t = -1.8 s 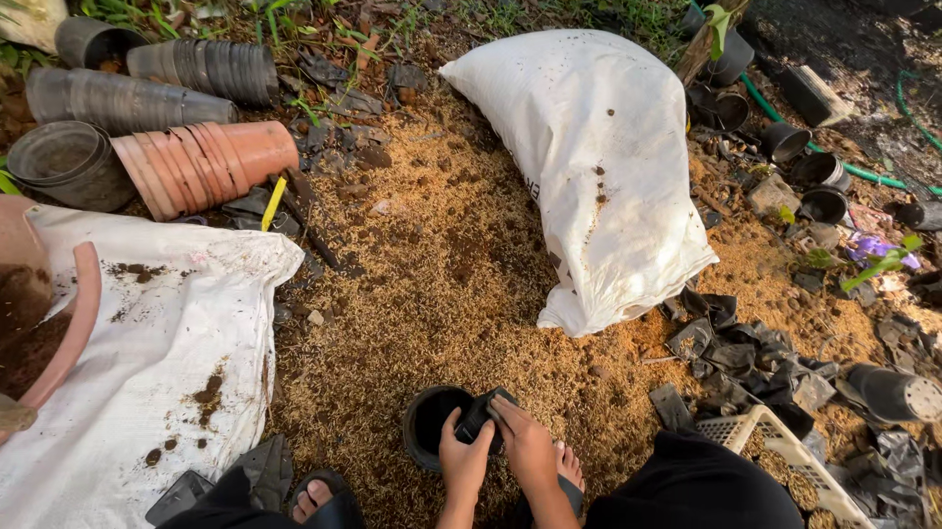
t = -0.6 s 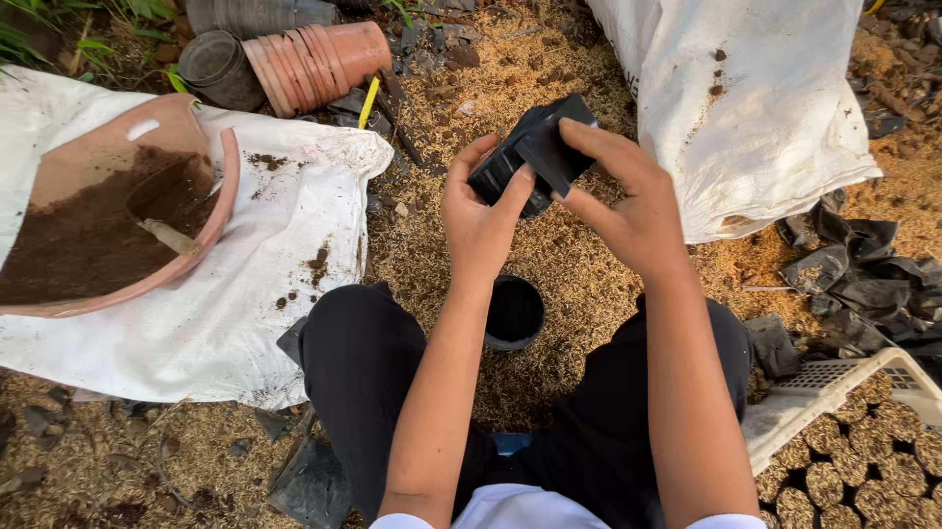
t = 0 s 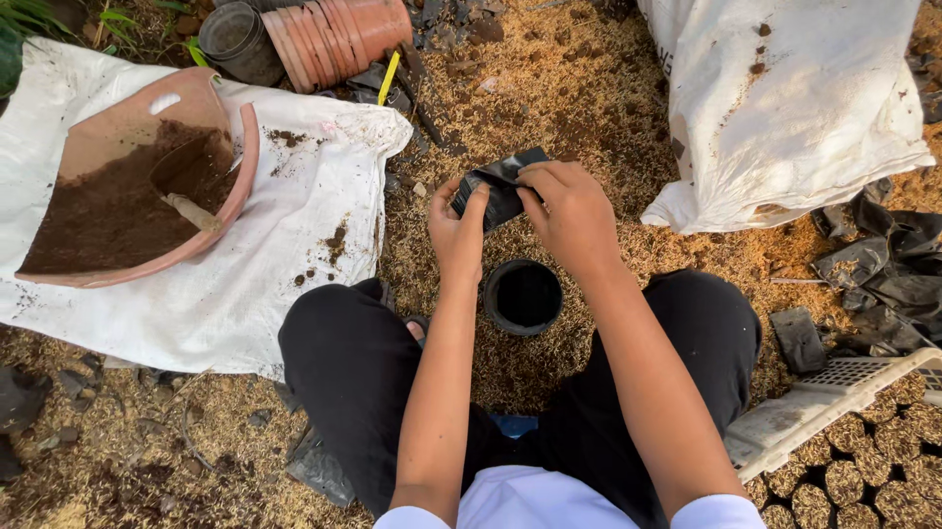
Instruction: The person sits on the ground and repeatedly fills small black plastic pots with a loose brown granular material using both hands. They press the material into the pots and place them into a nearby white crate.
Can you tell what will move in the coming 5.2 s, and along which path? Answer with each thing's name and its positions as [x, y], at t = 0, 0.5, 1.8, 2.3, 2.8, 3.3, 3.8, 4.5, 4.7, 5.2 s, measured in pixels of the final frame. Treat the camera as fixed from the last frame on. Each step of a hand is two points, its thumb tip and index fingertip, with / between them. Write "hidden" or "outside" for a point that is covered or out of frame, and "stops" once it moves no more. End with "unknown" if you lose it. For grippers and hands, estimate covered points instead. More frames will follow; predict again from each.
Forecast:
thick stack of folded black plastic bags: [497, 191] [494, 217] [518, 251] [502, 238] [475, 226] [453, 228] [455, 229] [471, 223] [483, 225] [492, 227]
left hand: [481, 187]/[462, 178] [477, 206]/[479, 208] [508, 236]/[516, 244] [478, 226]/[464, 219] [444, 233]/[410, 198] [484, 236]/[403, 218] [484, 241]/[416, 211] [495, 235]/[452, 206] [512, 237]/[460, 205] [514, 241]/[470, 206]
right hand: [522, 196]/[521, 180] [509, 206]/[509, 195] [535, 241]/[527, 228] [517, 231]/[517, 218] [502, 224]/[504, 211] [491, 235]/[494, 223] [490, 237]/[489, 224] [504, 229]/[510, 214] [514, 225]/[525, 221] [522, 228]/[530, 228]

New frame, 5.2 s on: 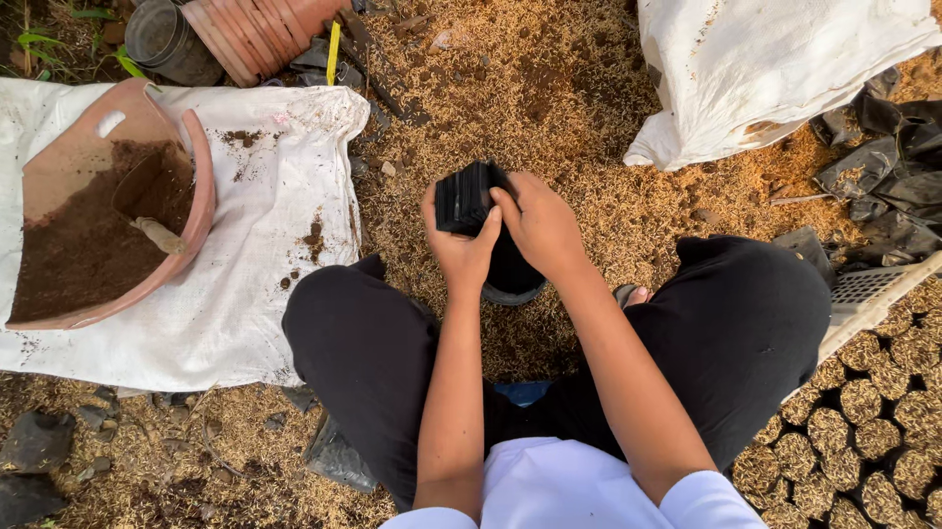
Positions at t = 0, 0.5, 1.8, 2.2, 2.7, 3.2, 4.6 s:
thick stack of folded black plastic bags: [468, 198] [445, 205] [470, 213] [831, 347] hidden hidden hidden
round dark plastic pot: [511, 273] [511, 273] [511, 273] [511, 273] [511, 273] [514, 258] [713, 273]
thin bundle of folded black plastic bags: hidden [513, 178] hidden hidden hidden hidden [713, 279]
left hand: [494, 208]/[443, 179] [464, 210]/[408, 194] [413, 162]/[425, 154] [447, 132]/[457, 136] [413, 157]/[420, 157] [479, 240]/[469, 234] [503, 281]/[491, 266]
right hand: [497, 195]/[507, 193] [509, 180]/[511, 205] [472, 234]/[497, 217] [807, 407]/[842, 379] outside [700, 214]/[736, 187] [719, 285]/[725, 294]

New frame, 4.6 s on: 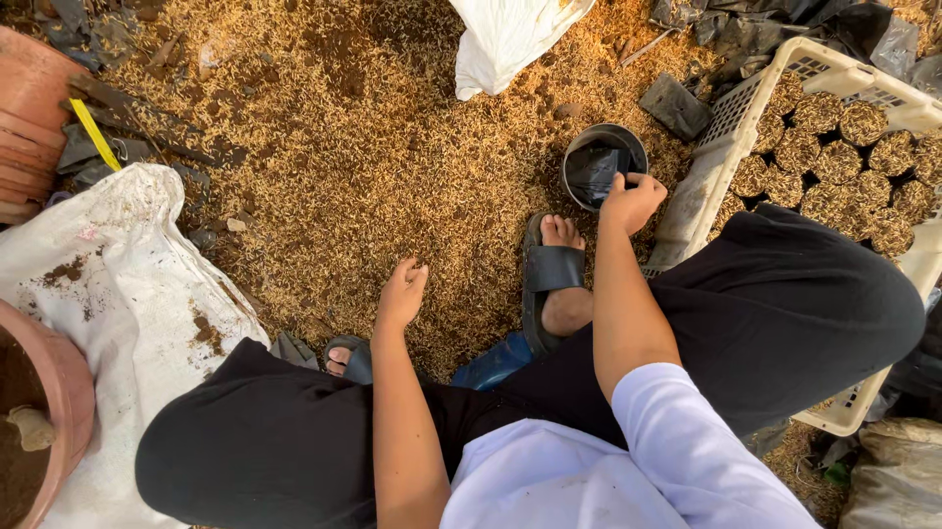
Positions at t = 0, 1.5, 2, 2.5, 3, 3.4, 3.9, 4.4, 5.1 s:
small black plastic seedling bag: [608, 173] [367, 223] [353, 224] [407, 183] [463, 166] [426, 174] [397, 201] [426, 187] [375, 205]
left hand: [427, 264]/[411, 254] [373, 228]/[369, 231] [355, 237]/[357, 232] [410, 203]/[411, 199] [452, 187]/[460, 181] [419, 197]/[424, 187] [405, 216]/[395, 207] [417, 202]/[418, 199] [386, 226]/[382, 218]
right hand: [622, 164]/[632, 170] [378, 226]/[379, 215] [372, 248]/[367, 227] [416, 228]/[416, 201] [459, 204]/[467, 182] [430, 209]/[432, 194] [411, 213]/[414, 206] [430, 209]/[432, 203] [400, 227]/[399, 219]

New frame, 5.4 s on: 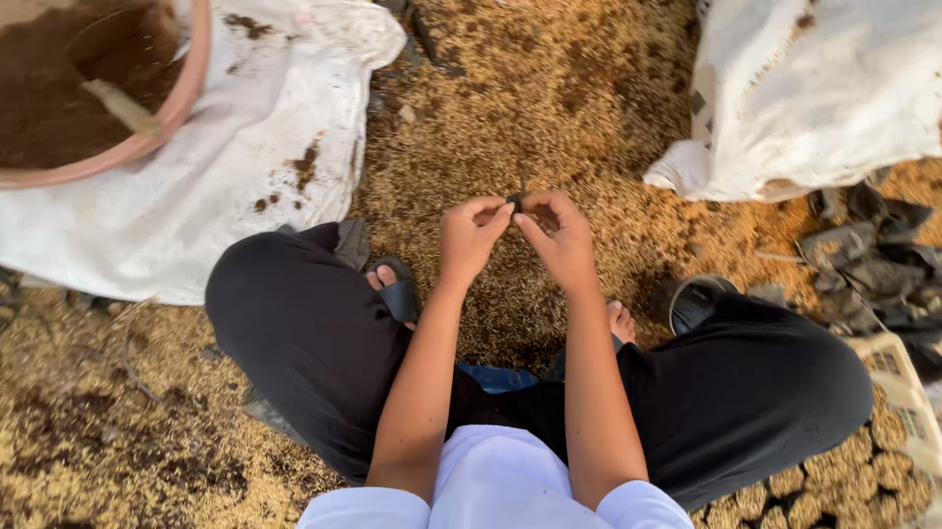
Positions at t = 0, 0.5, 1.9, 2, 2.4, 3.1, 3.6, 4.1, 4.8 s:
small black plastic seedling bag: [515, 200] [543, 204] [509, 216] [515, 219] [541, 209] [649, 209] [535, 224] [552, 209] [540, 219]
left hand: [510, 208]/[505, 204] [540, 216]/[543, 213] [499, 212]/[498, 208] [509, 215]/[507, 212] [541, 226]/[535, 198] [491, 188]/[497, 180] [526, 223]/[530, 214] [522, 214]/[526, 197] [507, 212]/[519, 182]
right hand: [519, 217]/[525, 207] [545, 227]/[554, 216] [523, 212]/[525, 206] [527, 216]/[534, 207] [545, 224]/[549, 213] [635, 212]/[641, 208] [543, 228]/[546, 226] [563, 216]/[577, 204] [572, 228]/[583, 209]

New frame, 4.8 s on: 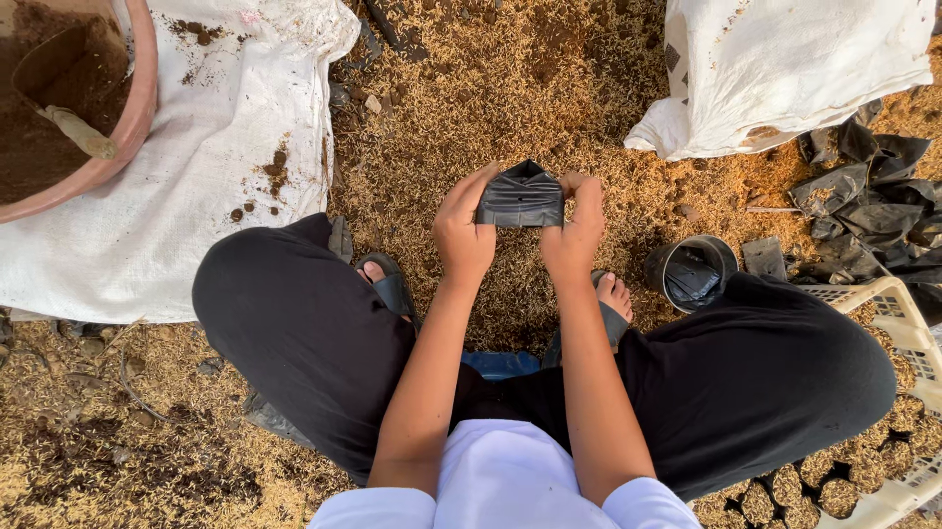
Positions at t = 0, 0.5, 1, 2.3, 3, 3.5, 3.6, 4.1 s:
small black plastic seedling bag: [521, 198] [507, 200] [515, 207] [505, 227] [509, 246] [505, 249] [503, 250] [497, 245]
left hand: [486, 195]/[494, 162] [494, 190]/[491, 172] [500, 203]/[503, 185] [494, 237]/[483, 199] [510, 243]/[504, 231] [491, 237]/[490, 233] [489, 239]/[492, 235] [483, 252]/[497, 229]
right hand: [555, 204]/[564, 183] [538, 205]/[538, 187] [531, 206]/[532, 193] [524, 233]/[530, 217] [515, 239]/[525, 213] [499, 246]/[522, 231] [497, 245]/[518, 234] [496, 235]/[507, 228]

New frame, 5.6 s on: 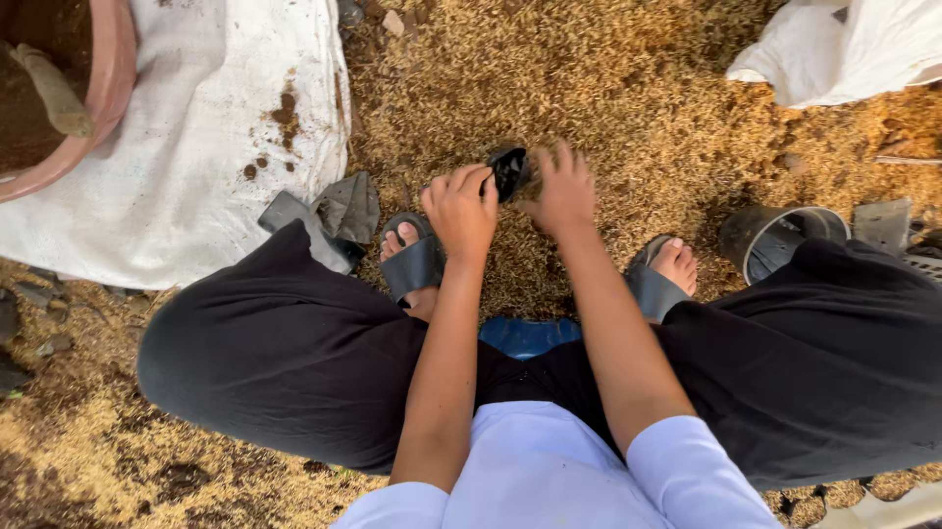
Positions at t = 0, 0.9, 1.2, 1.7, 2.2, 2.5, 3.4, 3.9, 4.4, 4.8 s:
small black plastic seedling bag: [506, 173] [531, 183] [523, 181] [511, 184] [442, 189] [430, 186] [408, 194] [450, 189] [532, 198] [531, 206]
left hand: [486, 178]/[484, 168] [524, 188]/[528, 156] [508, 181]/[510, 147] [503, 201]/[495, 152] [443, 206]/[418, 164] [432, 204]/[402, 162] [419, 209]/[379, 174] [449, 204]/[426, 160] [520, 214]/[527, 164] [530, 213]/[532, 167]
right hand: [510, 209]/[536, 137] [538, 147]/[541, 134] [561, 161]/[565, 153] [571, 162]/[580, 178] [582, 153]/[633, 144] [509, 173]/[564, 147] [507, 175]/[492, 130] [494, 218]/[524, 152] [546, 185]/[559, 164] [533, 185]/[538, 191]

